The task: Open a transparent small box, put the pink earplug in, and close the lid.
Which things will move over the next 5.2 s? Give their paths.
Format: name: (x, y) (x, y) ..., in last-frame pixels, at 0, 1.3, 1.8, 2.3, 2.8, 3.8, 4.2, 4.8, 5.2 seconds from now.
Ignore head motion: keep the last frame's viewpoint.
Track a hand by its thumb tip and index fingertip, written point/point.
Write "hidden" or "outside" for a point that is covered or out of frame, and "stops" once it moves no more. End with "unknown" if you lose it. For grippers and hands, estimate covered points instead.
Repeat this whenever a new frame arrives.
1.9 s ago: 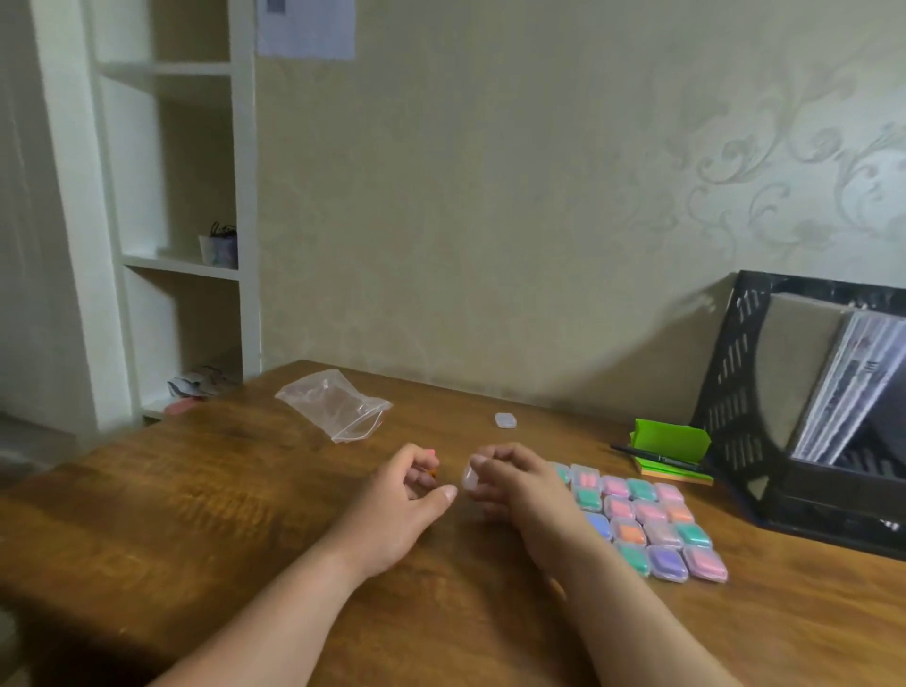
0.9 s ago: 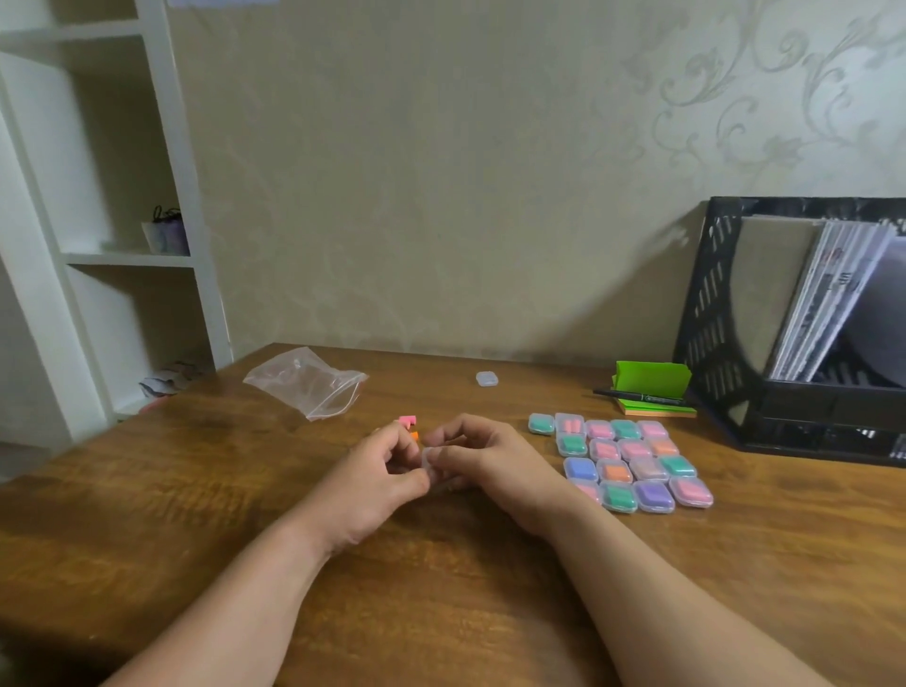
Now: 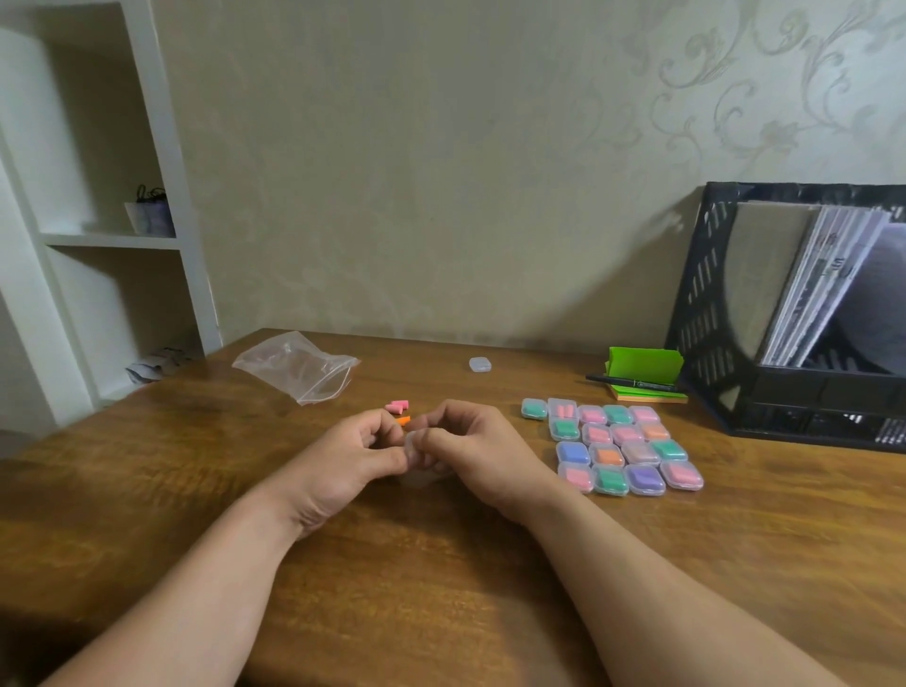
small transparent box: (415, 449) (326, 410) (346, 402) (350, 411) (356, 407) (299, 407) (336, 400) (345, 403) (350, 408)
orange earplug: (402, 421) (402, 421) (398, 424) (335, 418) (341, 423) (287, 416) (328, 411) (331, 423) (343, 423)
orange earplug: hidden (360, 422) hidden hidden hidden hidden (387, 380) (333, 418) (344, 417)
left hand: (418, 459)/(403, 458) (317, 386)/(350, 403) (319, 384)/(363, 395) (325, 404)/(369, 396) (334, 402)/(377, 404) (290, 401)/(313, 398) (333, 394)/(351, 392) (338, 404)/(369, 407) (345, 399)/(367, 401)
right hand: (416, 441)/(409, 437) (433, 360)/(428, 370) (406, 417)/(404, 414) (350, 413)/(349, 414) (356, 408)/(355, 412) (372, 410)/(370, 403) (391, 380)/(392, 375) (342, 412)/(334, 412) (346, 445)/(355, 367)

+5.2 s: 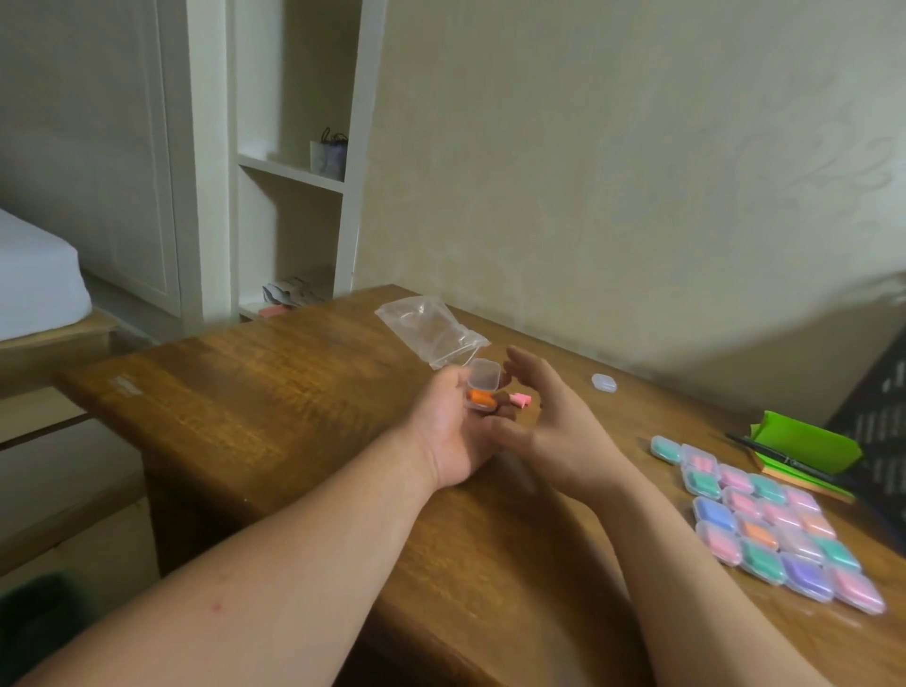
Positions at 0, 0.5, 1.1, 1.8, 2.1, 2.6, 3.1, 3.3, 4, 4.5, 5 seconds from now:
small transparent box: (483, 387) (491, 389) (570, 417) (662, 449) (655, 470) (664, 471) stops
small transparent box: (604, 382) (604, 382) (604, 382) (604, 382) (604, 382) (604, 382) (604, 382) (592, 381) (573, 427) (572, 434) (568, 440)
left hand: (488, 378)/(509, 387) (488, 376)/(528, 390) (493, 384)/(534, 399) (524, 391)/(538, 403) (526, 395)/(541, 408) (540, 367)/(565, 384) (492, 344)/(510, 360) (496, 345)/(513, 363) (574, 431)/(565, 428) (580, 440)/(557, 439) (572, 462)/(548, 450)
right hand: (485, 424)/(507, 350) (496, 399)/(496, 386) (489, 394)/(494, 393) (665, 450)/(663, 443) (659, 461)/(662, 450) (646, 411)/(641, 412) (601, 380)/(592, 365) (588, 386)/(584, 378) (576, 424)/(570, 423) (579, 432)/(570, 427) (568, 449)/(562, 437)

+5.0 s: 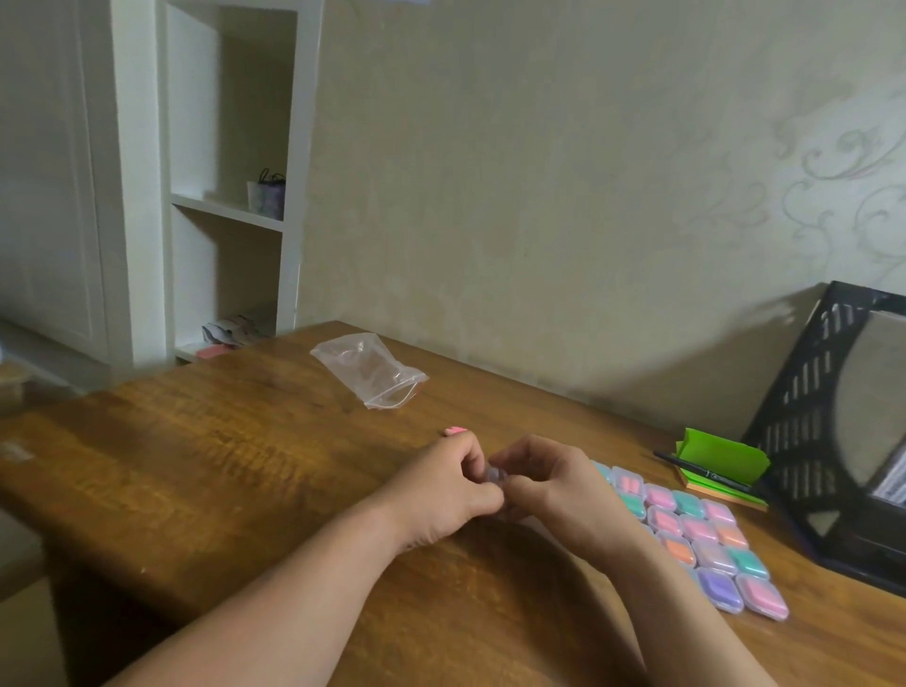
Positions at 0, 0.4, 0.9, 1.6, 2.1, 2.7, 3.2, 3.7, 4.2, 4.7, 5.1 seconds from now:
small transparent box: (494, 475) (496, 472) (481, 468) (401, 423) (412, 424) (408, 426) (410, 425) (412, 427) (410, 427) (411, 424) (404, 420)
pink earplug: (453, 432) (453, 432) (453, 432) (449, 433) (410, 427) (405, 433) (408, 433) (410, 434) (406, 438) (407, 437) hidden
pink earplug: (459, 429) (459, 429) (459, 429) (459, 429) (459, 429) (459, 429) (458, 437) (436, 405) (407, 435) (407, 432) hidden
left hand: (499, 496)/(476, 486) (491, 480)/(497, 471) (482, 431)/(511, 465) (406, 419)/(424, 425) (406, 416)/(447, 418) (407, 423)/(432, 429) (412, 425)/(436, 429) (414, 418)/(440, 422) (400, 417)/(444, 422) (411, 413)/(439, 422) (402, 415)/(444, 416)
right hand: (496, 483)/(490, 471) (520, 450)/(514, 442) (509, 431)/(489, 431) (453, 427)/(459, 431) (415, 423)/(427, 428) (488, 426)/(482, 413) (461, 435)/(459, 434) (440, 403)/(447, 406) (409, 432)/(422, 436) (410, 441)/(431, 382) (410, 426)/(408, 408)

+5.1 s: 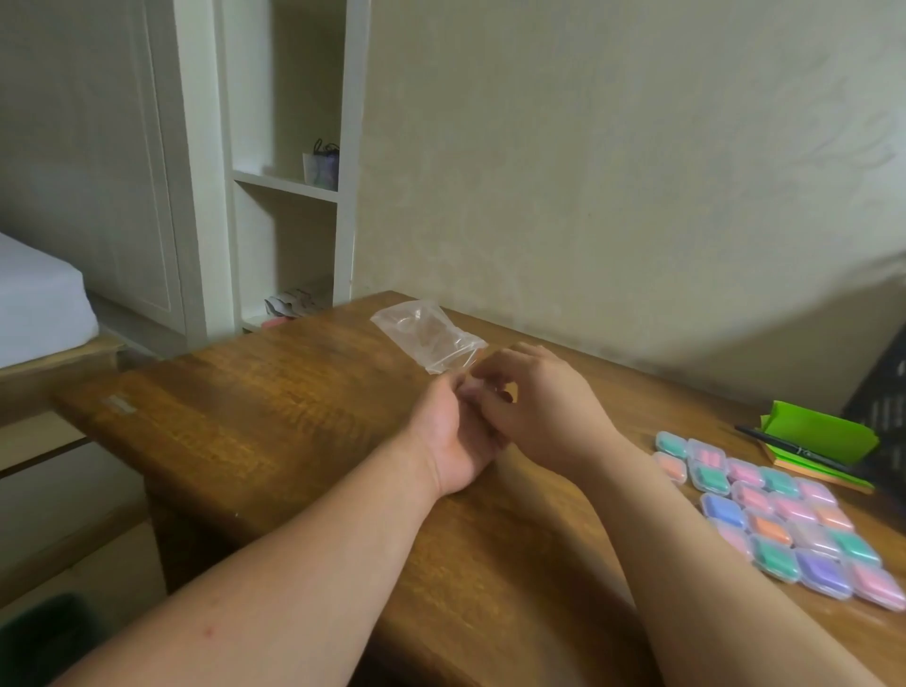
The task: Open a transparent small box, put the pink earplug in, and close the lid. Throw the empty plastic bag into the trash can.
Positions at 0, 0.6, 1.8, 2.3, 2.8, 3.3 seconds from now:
small transparent box: (469, 384) (472, 389) (677, 493) (682, 493) (682, 493) hidden
empty clear plastic bag: (428, 336) (428, 336) (428, 336) (428, 336) (428, 336) (29, 377)
left hand: (467, 379)/(510, 380) (474, 381)/(518, 387) (533, 403)/(543, 415) (481, 367)/(487, 367) (442, 386)/(437, 358) outside
right hand: (476, 389)/(473, 372) (479, 387)/(483, 390) (664, 485)/(670, 465) (497, 416)/(488, 395) (489, 395)/(476, 384) (263, 436)/(263, 424)

